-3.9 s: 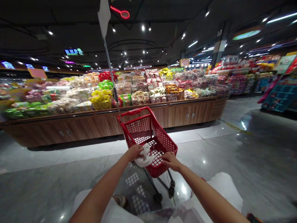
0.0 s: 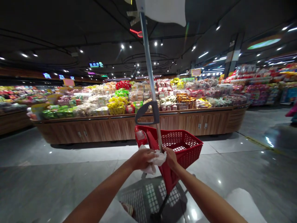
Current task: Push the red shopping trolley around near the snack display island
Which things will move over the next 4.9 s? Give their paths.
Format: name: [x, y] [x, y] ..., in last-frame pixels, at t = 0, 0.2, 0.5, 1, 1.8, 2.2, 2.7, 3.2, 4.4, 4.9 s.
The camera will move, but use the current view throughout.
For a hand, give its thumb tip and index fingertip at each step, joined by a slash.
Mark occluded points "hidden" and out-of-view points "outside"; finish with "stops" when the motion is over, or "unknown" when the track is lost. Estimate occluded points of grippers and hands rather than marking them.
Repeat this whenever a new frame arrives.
small red shopping trolley with flag: [169, 152] [169, 150] [171, 150] [175, 148] [171, 146] [165, 145] [161, 146] [162, 145] [166, 146] [163, 147]
white cleaning cloth: [153, 159] [157, 159] [156, 146] [166, 145] [164, 140] [160, 139] [143, 140] [151, 138] [148, 145] [167, 152]
left hand: [152, 161]/[158, 158] [153, 159]/[158, 158] [154, 145]/[157, 141] [173, 149]/[173, 140] [167, 140]/[168, 138] [164, 140]/[165, 138] [146, 138]/[146, 139] [153, 137]/[154, 136] [147, 143]/[148, 145] [166, 151]/[169, 151]

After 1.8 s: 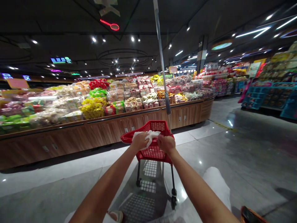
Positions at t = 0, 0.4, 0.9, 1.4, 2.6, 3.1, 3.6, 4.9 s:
small red shopping trolley with flag: [152, 144] [147, 143] [143, 145] [144, 144] [148, 144] [144, 146] [143, 150] [142, 152]
white cleaning cloth: [146, 138] [141, 139] [123, 142] [132, 140] [129, 147] [149, 150] [138, 152] [140, 154]
left hand: [148, 138]/[149, 136] [145, 139]/[146, 137] [126, 141]/[127, 141] [134, 137]/[135, 136] [128, 145]/[130, 147] [148, 149]/[151, 148] [140, 148]/[143, 149] [143, 147]/[144, 148]
right hand: [158, 138]/[159, 139] [152, 137]/[154, 139] [152, 137]/[153, 139] [152, 138]/[154, 142] [165, 133]/[165, 136] [158, 139]/[155, 144] [162, 140]/[163, 147] [165, 138]/[167, 142]

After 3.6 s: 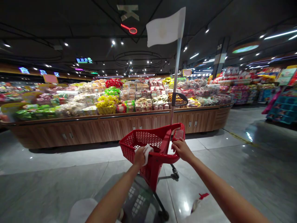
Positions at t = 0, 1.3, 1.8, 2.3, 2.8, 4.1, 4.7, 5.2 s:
small red shopping trolley with flag: [151, 152] [150, 154] [147, 153] [146, 155] [146, 155] [148, 157] [153, 154] [153, 155]
white cleaning cloth: [145, 153] [147, 156] [159, 152] [136, 156] [156, 155] [157, 158] [137, 165] [145, 166]
left hand: [147, 150]/[151, 151] [151, 149]/[152, 150] [164, 146]/[165, 145] [143, 151]/[143, 152] [159, 152]/[159, 148] [162, 156]/[162, 150] [142, 162]/[144, 159] [149, 163]/[150, 159]
right hand: [172, 144]/[172, 152] [175, 143]/[176, 148] [171, 143]/[173, 147] [172, 143]/[174, 148] [174, 143]/[176, 148] [180, 143]/[182, 148] [178, 143]/[179, 145] [161, 156]/[162, 159]

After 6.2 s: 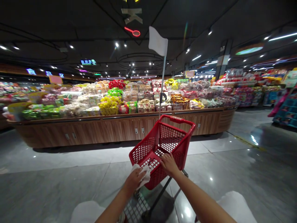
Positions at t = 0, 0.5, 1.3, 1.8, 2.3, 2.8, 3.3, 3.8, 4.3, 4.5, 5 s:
small red shopping trolley with flag: [161, 151] [164, 151] [166, 150] [163, 151] [161, 151] [161, 152] [161, 150] [158, 152] [155, 153] [155, 153] [153, 153]
white cleaning cloth: [143, 175] [150, 176] [152, 170] [163, 171] [165, 178] [144, 168] [155, 174] [150, 176] [152, 176] [151, 177] [149, 180]
left hand: [142, 177]/[147, 170] [150, 179]/[155, 171] [155, 172]/[158, 166] [167, 168]/[166, 161] [168, 178]/[167, 174] [144, 171]/[146, 167] [163, 176]/[161, 172] [156, 177]/[156, 173] [157, 179]/[155, 173] [156, 179]/[154, 174] [154, 181]/[151, 176]
right hand: [161, 160]/[160, 160] [157, 178]/[157, 181] [173, 168]/[175, 175] [168, 169]/[170, 175] [168, 167]/[169, 174] [164, 168]/[165, 174] [165, 169]/[166, 174] [166, 170]/[167, 175] [152, 147]/[157, 152] [150, 143]/[156, 148] [171, 177]/[167, 169]

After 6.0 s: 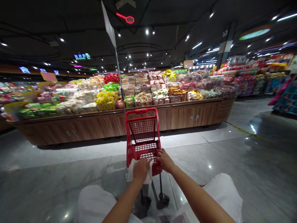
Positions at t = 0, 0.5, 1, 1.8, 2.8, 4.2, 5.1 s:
small red shopping trolley with flag: [143, 142] [143, 143] [143, 143] [145, 143] [147, 143] [148, 140] [152, 144]
white cleaning cloth: [141, 170] [151, 169] [157, 164] [155, 165] [145, 165] [152, 163] [143, 149]
left hand: [149, 160]/[148, 162] [148, 170]/[149, 162] [161, 164]/[157, 155] [156, 167]/[155, 162] [148, 167]/[149, 163] [153, 166]/[154, 160] [142, 153]/[147, 145]
right hand: [157, 167]/[155, 162] [157, 165]/[155, 162] [157, 165]/[154, 160] [162, 165]/[155, 156] [160, 166]/[158, 160] [160, 164]/[158, 159] [167, 160]/[169, 166]

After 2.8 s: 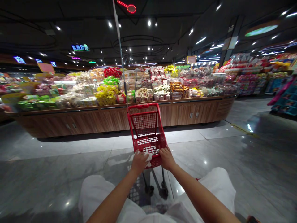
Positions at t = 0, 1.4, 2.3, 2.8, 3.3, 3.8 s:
small red shopping trolley with flag: [148, 138] [149, 134] [153, 139] [148, 139] [144, 140] [142, 142]
white cleaning cloth: [146, 159] [152, 157] [144, 143] [154, 151] [158, 155] [139, 149]
left hand: [149, 160]/[150, 156] [154, 159]/[155, 154] [143, 146]/[148, 139] [158, 158]/[162, 147] [159, 156]/[157, 150] [140, 150]/[139, 145]
right hand: [160, 159]/[158, 154] [160, 158]/[159, 153] [168, 154]/[169, 159] [161, 159]/[161, 157] [162, 156]/[161, 154] [157, 150]/[158, 153]

